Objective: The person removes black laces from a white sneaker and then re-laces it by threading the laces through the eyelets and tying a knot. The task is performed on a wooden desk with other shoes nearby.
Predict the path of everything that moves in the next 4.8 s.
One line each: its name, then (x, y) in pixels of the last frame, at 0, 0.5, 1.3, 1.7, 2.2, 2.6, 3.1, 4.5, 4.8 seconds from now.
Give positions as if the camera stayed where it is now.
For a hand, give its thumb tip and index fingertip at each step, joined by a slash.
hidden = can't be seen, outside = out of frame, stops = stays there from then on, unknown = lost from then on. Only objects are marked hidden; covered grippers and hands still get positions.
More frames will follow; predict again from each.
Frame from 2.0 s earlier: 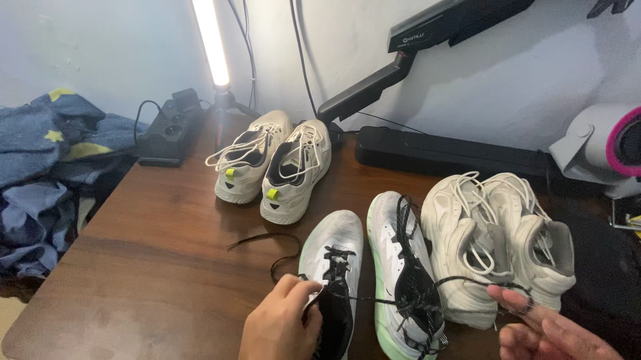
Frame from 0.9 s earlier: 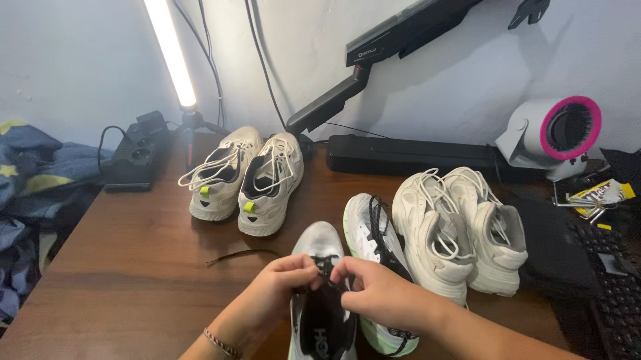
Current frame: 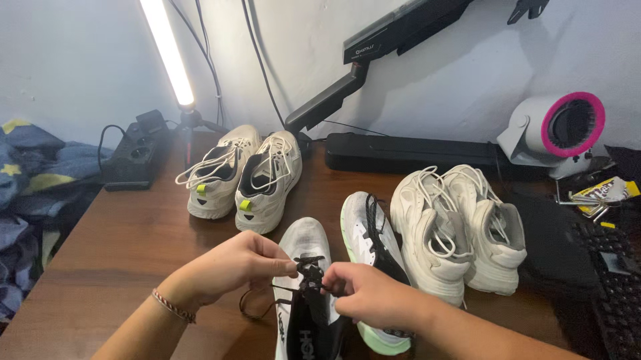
white Hoka sneaker with mint sole: (309, 295) (316, 293) (314, 288) (312, 296) (308, 282) (309, 292) (302, 294) (308, 274) (302, 282)
black shoelace: (306, 274) (301, 267) (303, 276) (301, 242) (308, 274) (303, 287) (293, 281) (304, 277) (296, 281)
left hand: (283, 260)/(282, 278) (216, 208)/(212, 230) (155, 205)/(167, 225) (320, 262)/(333, 255) (317, 319)/(299, 295) (297, 296)/(293, 281) (291, 287)/(286, 278) (289, 279)/(282, 286) (285, 285)/(279, 287)
right hand: (340, 305)/(324, 293) (348, 300)/(331, 285) (349, 303)/(334, 291) (321, 290)/(304, 254) (399, 297)/(402, 318) (308, 293)/(303, 285) (300, 292)/(305, 286) (320, 280)/(320, 281) (309, 288)/(303, 287)

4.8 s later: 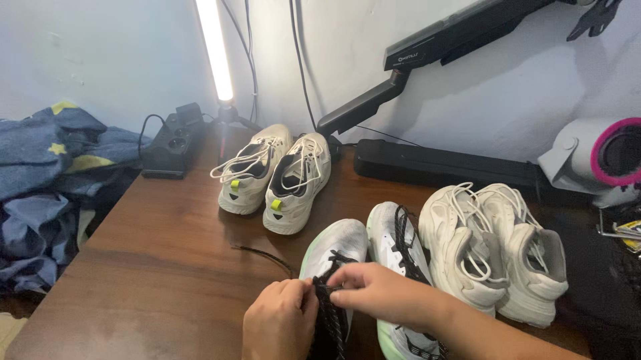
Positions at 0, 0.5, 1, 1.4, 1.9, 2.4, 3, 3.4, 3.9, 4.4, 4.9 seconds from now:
white Hoka sneaker with mint sole: (330, 288) (327, 287) (338, 285) (322, 281) (316, 280) (320, 281) (314, 284) (315, 288) (323, 298) (327, 296) (321, 294)
black shoelace: (324, 286) (325, 283) (336, 285) (337, 281) (335, 279) (335, 273) (319, 269) (315, 276) (329, 266) (327, 270) (318, 274)
left hand: (312, 288)/(305, 290) (303, 285)/(295, 293) (304, 291)/(296, 292) (295, 280)/(288, 285) (299, 284)/(284, 268) (306, 284)/(302, 272) (293, 256)/(303, 263) (263, 282)/(247, 281) (320, 287)/(319, 284) (329, 244)/(324, 264) (292, 252)/(293, 263)
right hand: (337, 294)/(330, 293) (352, 287)/(340, 302) (418, 268)/(402, 287) (470, 269)/(446, 277) (476, 292)/(454, 276) (507, 225)/(491, 241) (395, 261)/(378, 246) (327, 310)/(321, 278) (347, 306)/(335, 270) (358, 300)/(342, 270) (354, 304)/(334, 277)

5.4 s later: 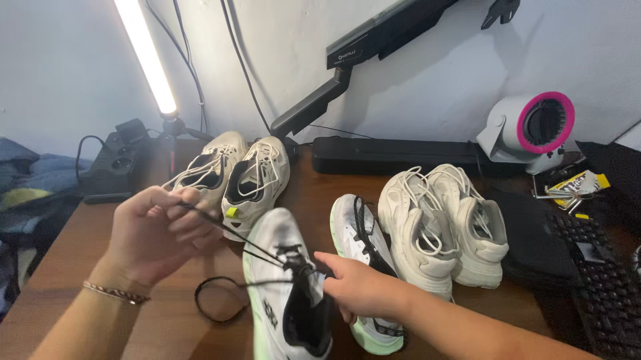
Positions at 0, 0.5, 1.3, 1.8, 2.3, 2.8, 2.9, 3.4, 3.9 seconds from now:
white Hoka sneaker with mint sole: (288, 288) (295, 286) (301, 287) (300, 279) (304, 281) (302, 282) (300, 281) (300, 286) (299, 290)
black shoelace: (278, 262) (278, 267) (302, 268) (295, 254) (304, 259) (297, 267) (297, 264) (289, 279) (284, 276)
left hand: (189, 195)/(191, 210) (143, 180)/(133, 212) (298, 270)/(295, 271) (299, 291)/(302, 286) (302, 301)/(303, 296) (277, 261)/(254, 247) (300, 290)/(287, 285) (283, 290)/(290, 290) (278, 278)/(276, 281)
right hand: (327, 288)/(314, 258) (333, 287)/(312, 260) (320, 285)/(310, 286) (303, 300)/(309, 284) (328, 288)/(322, 284) (312, 296)/(308, 287) (308, 294)/(305, 288) (302, 285)/(300, 280) (295, 278)/(310, 285)

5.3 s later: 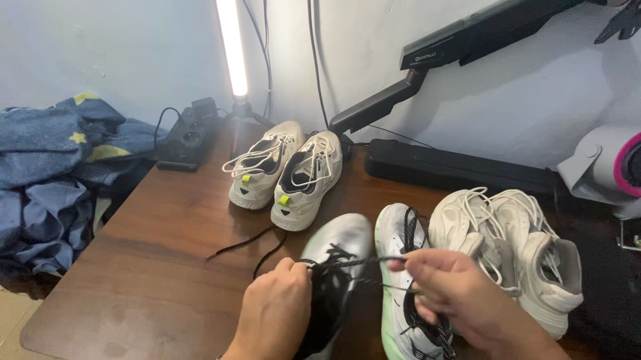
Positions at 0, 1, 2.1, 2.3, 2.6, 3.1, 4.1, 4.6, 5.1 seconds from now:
white Hoka sneaker with mint sole: (330, 286) (333, 290) (324, 290) (325, 294) (332, 299) (329, 299) (330, 297) (335, 298) (330, 293)
black shoelace: (333, 266) (319, 270) (330, 269) (336, 279) (340, 283) (334, 281) (329, 265) (331, 260) (325, 254)
left hand: (305, 275)/(297, 287) (315, 277)/(314, 276) (318, 286)/(320, 282) (323, 285)/(322, 286) (337, 279)/(335, 291) (322, 240)/(322, 255) (248, 177)/(241, 194) (251, 164)/(239, 180) (189, 163)/(199, 162)
right hand: (421, 257)/(404, 270) (323, 280)/(322, 271) (331, 310)/(327, 275) (336, 321)/(333, 282) (356, 319)/(362, 301) (360, 333)/(359, 317) (363, 319)/(364, 307) (367, 300)/(366, 291) (368, 311)/(365, 298)

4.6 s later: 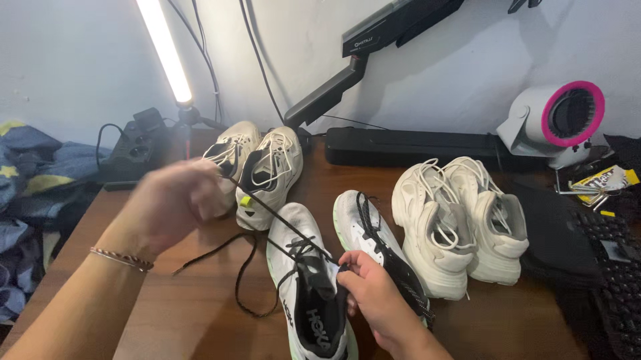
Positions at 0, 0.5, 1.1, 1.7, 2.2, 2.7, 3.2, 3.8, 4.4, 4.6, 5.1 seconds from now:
white Hoka sneaker with mint sole: (309, 282) (304, 279) (307, 279) (312, 273) (304, 268) stops
black shoelace: (294, 244) (292, 243) (304, 263) (304, 262) (298, 253) (297, 251) (292, 251) (295, 250) (303, 239) (307, 244) (312, 249)
left hand: (203, 166)/(193, 184) (137, 176)/(148, 174) (270, 242)/(256, 239) (305, 286)/(299, 280) (283, 280)/(257, 257) (280, 281)/(269, 269) (283, 277)/(277, 263) (272, 275)/(266, 273) (276, 273)/(276, 274) (276, 272)/(274, 274) (281, 270)/(266, 239)
right hand: (339, 278)/(337, 269) (341, 288)/(337, 277) (333, 290)/(324, 269) (313, 270)/(311, 263) (310, 259)/(315, 260) (313, 242)/(312, 251) (305, 250)/(303, 265) (334, 249)/(323, 260) (383, 210)/(362, 221) (406, 230)/(388, 237) (462, 225)/(435, 225)

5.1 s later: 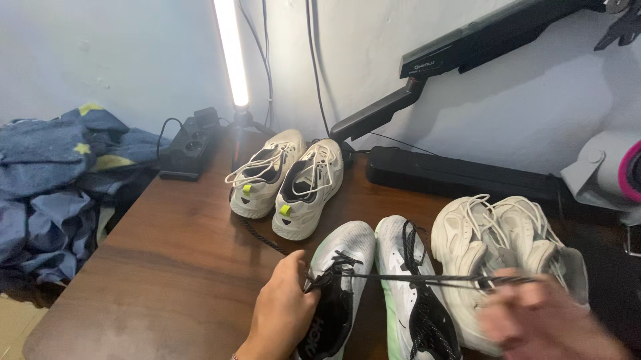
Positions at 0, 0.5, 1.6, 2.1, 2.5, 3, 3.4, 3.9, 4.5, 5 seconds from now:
white Hoka sneaker with mint sole: (337, 290) (337, 288) (329, 304) (326, 306) (328, 303) (330, 303) (341, 305) (341, 306) (335, 303) (341, 304)
black shoelace: (349, 274) (353, 273) (350, 272) (321, 297) (331, 282) (335, 284) (336, 285) (365, 293) (336, 289) (355, 288)
left hand: (313, 289)/(302, 254) (317, 288)/(325, 268) (342, 284)/(337, 280) (346, 292)/(335, 290) (329, 258)/(333, 265) (317, 213)/(310, 216) (305, 248)/(309, 248) (351, 300)/(345, 299) (271, 258)/(262, 250) (359, 323)/(354, 317)
right hand: (525, 282)/(490, 274) (592, 277)/(559, 274) (346, 329)/(345, 293) (366, 340)/(355, 320) (372, 338)/(365, 319) (376, 337)/(364, 316) (367, 337)/(363, 319) (348, 343)/(356, 307) (352, 337)/(358, 310) (356, 326)/(360, 303)

